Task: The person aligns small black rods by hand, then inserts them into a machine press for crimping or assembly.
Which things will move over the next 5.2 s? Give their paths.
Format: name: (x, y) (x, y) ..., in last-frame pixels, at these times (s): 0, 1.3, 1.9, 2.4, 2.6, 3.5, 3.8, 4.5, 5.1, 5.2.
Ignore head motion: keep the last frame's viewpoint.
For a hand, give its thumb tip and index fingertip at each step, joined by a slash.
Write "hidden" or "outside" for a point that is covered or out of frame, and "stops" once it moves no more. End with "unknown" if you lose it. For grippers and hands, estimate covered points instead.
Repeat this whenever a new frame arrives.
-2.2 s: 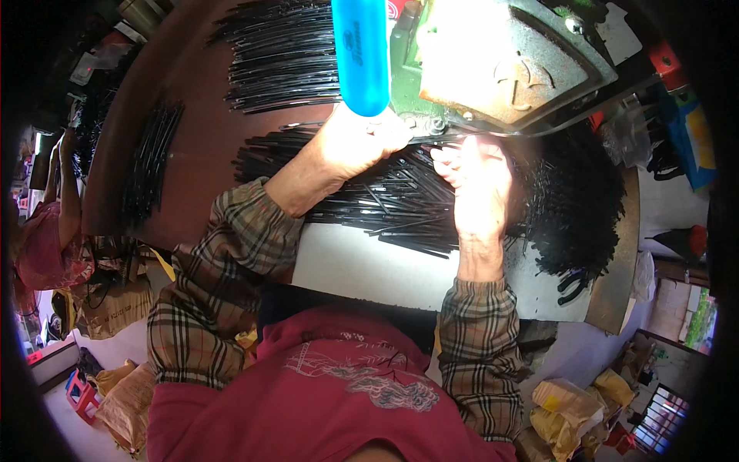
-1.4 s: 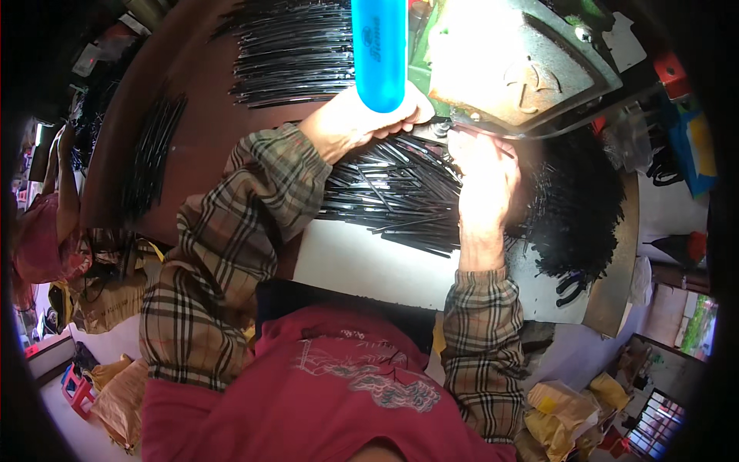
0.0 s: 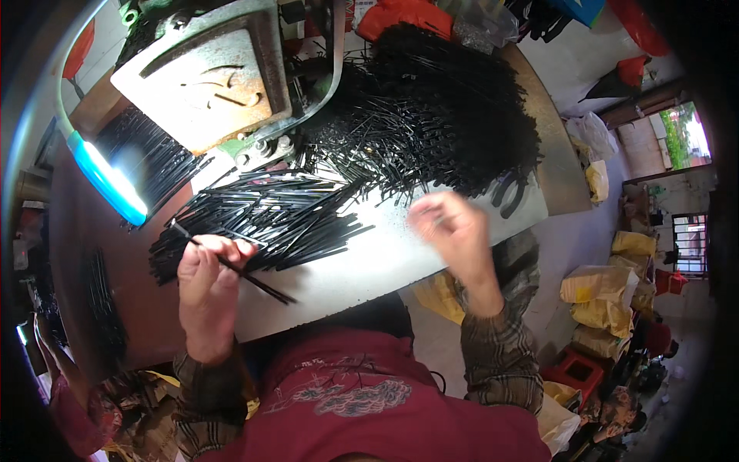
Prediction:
black folding rib assembly: (229, 263) (252, 242) (251, 233) (252, 233) (253, 234) (258, 223) (256, 227) (254, 221) stops
thin black wire rod: hidden hidden (290, 229) (291, 228) (294, 229) (298, 234) (297, 235) (276, 232) stops
left hand: (205, 247)/(222, 250) (255, 205)/(260, 191) (261, 190)/(262, 167) (260, 190)/(265, 164) (262, 191)/(267, 169) (269, 175)/(277, 162) (264, 195)/(271, 177) (265, 227)/(276, 222) stops
right hand: (409, 218)/(411, 210) (365, 176)/(356, 169) (273, 173)/(269, 172) (273, 168)/(270, 168) (275, 170)/(272, 168) (275, 150)/(270, 160) (274, 148)/(271, 163) (275, 158)/(269, 164) (272, 171)/(269, 172) (271, 168)/(268, 169)

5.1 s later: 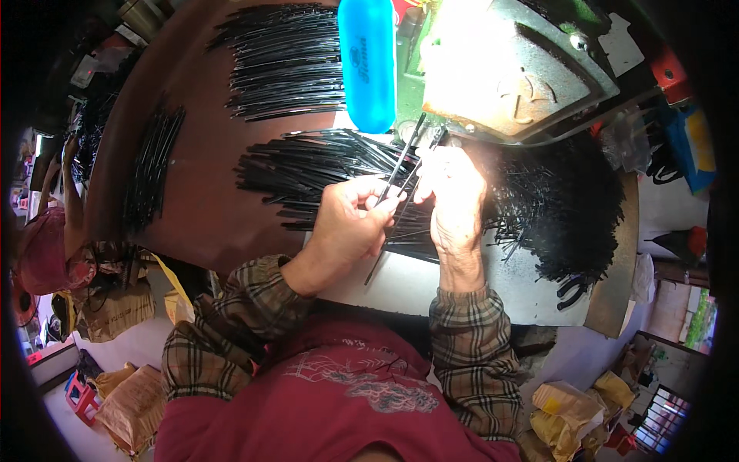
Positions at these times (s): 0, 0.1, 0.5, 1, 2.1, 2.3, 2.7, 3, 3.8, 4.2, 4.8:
black folding rib assembly: (387, 191) (388, 191) (396, 189) (394, 190) (183, 158) (161, 162) hidden hidden hidden hidden hidden
black channel rod: hidden hidden hidden hidden hidden hidden hidden hidden (362, 173) (357, 162) (385, 163)
left hand: (399, 201)/(402, 206) (400, 199)/(403, 203) (408, 196)/(410, 200) (411, 195)/(415, 197) (185, 171)/(185, 152) (169, 175)/(166, 154) (352, 231)/(364, 222) (361, 215)/(375, 210) (371, 179)/(384, 170) (368, 173)/(385, 163) (405, 170)/(409, 158)
right hand: (431, 159)/(426, 158) (433, 157)/(428, 155) (442, 154)/(435, 152) (447, 152)/(438, 150) (446, 167)/(433, 159) (465, 325)/(461, 324) outside (527, 413)/(531, 420) (516, 234)/(521, 227) (526, 218)/(523, 213) (436, 179)/(431, 169)

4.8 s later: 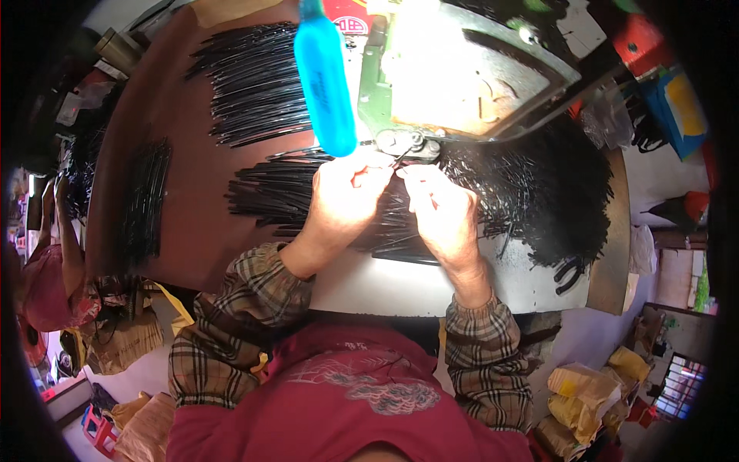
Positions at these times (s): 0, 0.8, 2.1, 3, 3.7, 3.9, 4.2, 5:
black channel rod: (364, 173) (363, 167) (368, 165) (409, 169) (390, 167) (396, 170) hidden hidden
black hinged rib assembly: hidden hidden hidden (292, 125) (365, 154) (373, 161) (375, 163) (383, 159)
left hand: (384, 177)/(386, 165) (381, 163)/(384, 152) (403, 164)/(396, 150) (323, 140)/(325, 134) (362, 157)/(365, 148) (372, 167)/(375, 149) (373, 170)/(377, 151) (379, 169)/(386, 148)
right hand: (415, 182)/(408, 173) (422, 168)/(415, 163) (425, 169)/(415, 166) (435, 181)/(432, 175) (417, 176)/(407, 167) (419, 176)/(410, 167) (419, 176)/(408, 167) (424, 171)/(413, 162)

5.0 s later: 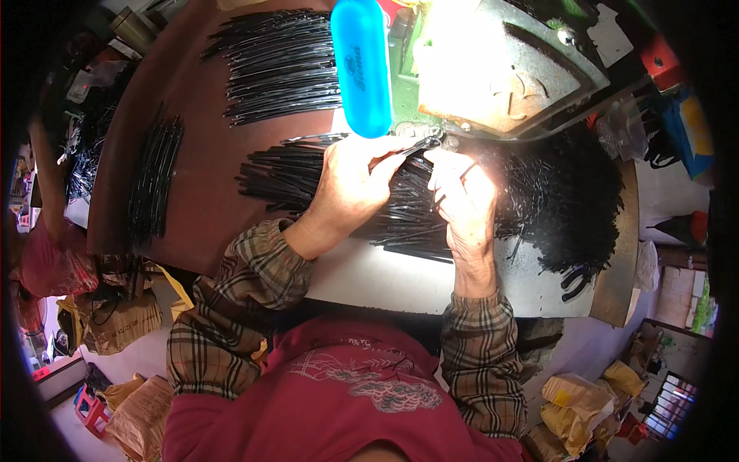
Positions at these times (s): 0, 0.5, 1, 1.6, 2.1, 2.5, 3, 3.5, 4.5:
black hinged rib assembly: (404, 151) (412, 145) (419, 141) (419, 147) (423, 144) (423, 143) (406, 150) (416, 149) (434, 128)
left hand: (400, 161)/(408, 141) (404, 150)/(419, 137) (401, 170)/(423, 135) (406, 176)/(423, 133) (404, 179)/(422, 133) (402, 176)/(424, 133) (389, 147)/(389, 144) (405, 137)/(405, 134) (414, 119)/(425, 119)
right hand: (445, 167)/(434, 157) (447, 158)/(437, 149) (449, 159)/(440, 145) (445, 157)/(436, 147) (455, 160)/(438, 150) (451, 157)/(437, 152) (461, 154)/(451, 157) (465, 153)/(458, 157) (476, 144)/(476, 141)

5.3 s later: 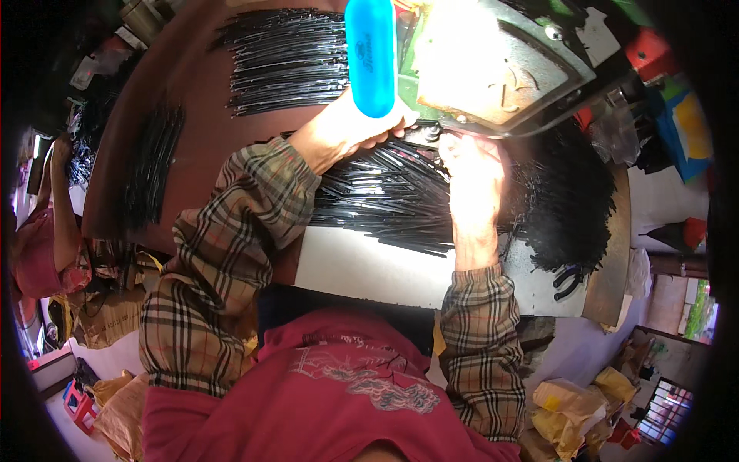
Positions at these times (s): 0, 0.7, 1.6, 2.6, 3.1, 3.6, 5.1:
black hinged rib assembly: (423, 124) (380, 210) (377, 215) (391, 206) (386, 199) (387, 201) (394, 193)
left hand: (410, 109)/(407, 124) (370, 175)/(391, 184) (407, 192)/(413, 161) (423, 176)/(424, 156) (420, 170)/(423, 149) (422, 168)/(427, 154) (433, 157)/(440, 136)
right hand: (472, 140)/(469, 135) (528, 252)/(533, 248) (539, 247)/(545, 240) (474, 177)/(474, 164) (431, 155)/(428, 155) (429, 157)/(424, 158) (448, 144)/(438, 141)

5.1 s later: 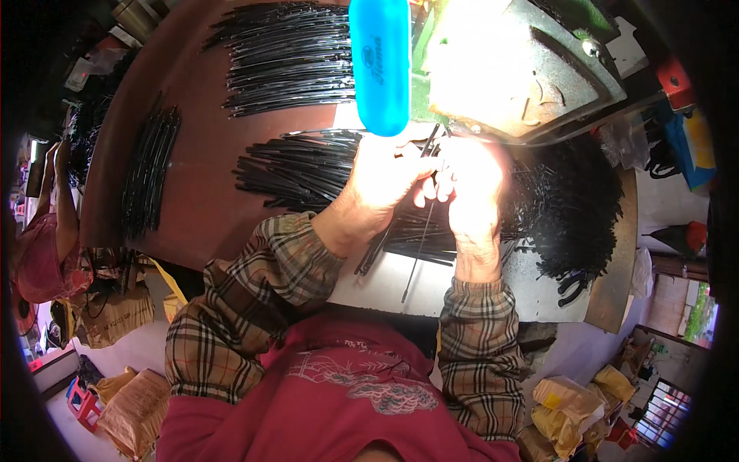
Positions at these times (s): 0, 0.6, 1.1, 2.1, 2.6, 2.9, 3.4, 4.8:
thin black wire rod: (427, 225) (424, 221) (426, 225) (436, 228) (434, 230) (421, 221) (408, 216) (412, 214)
left hand: (440, 164)/(447, 140) (436, 157)/(447, 144) (438, 157)/(448, 148) (436, 165)/(442, 143) (414, 196)/(421, 181) (395, 216)/(397, 212) (396, 211)/(399, 207) (411, 202)/(417, 198)

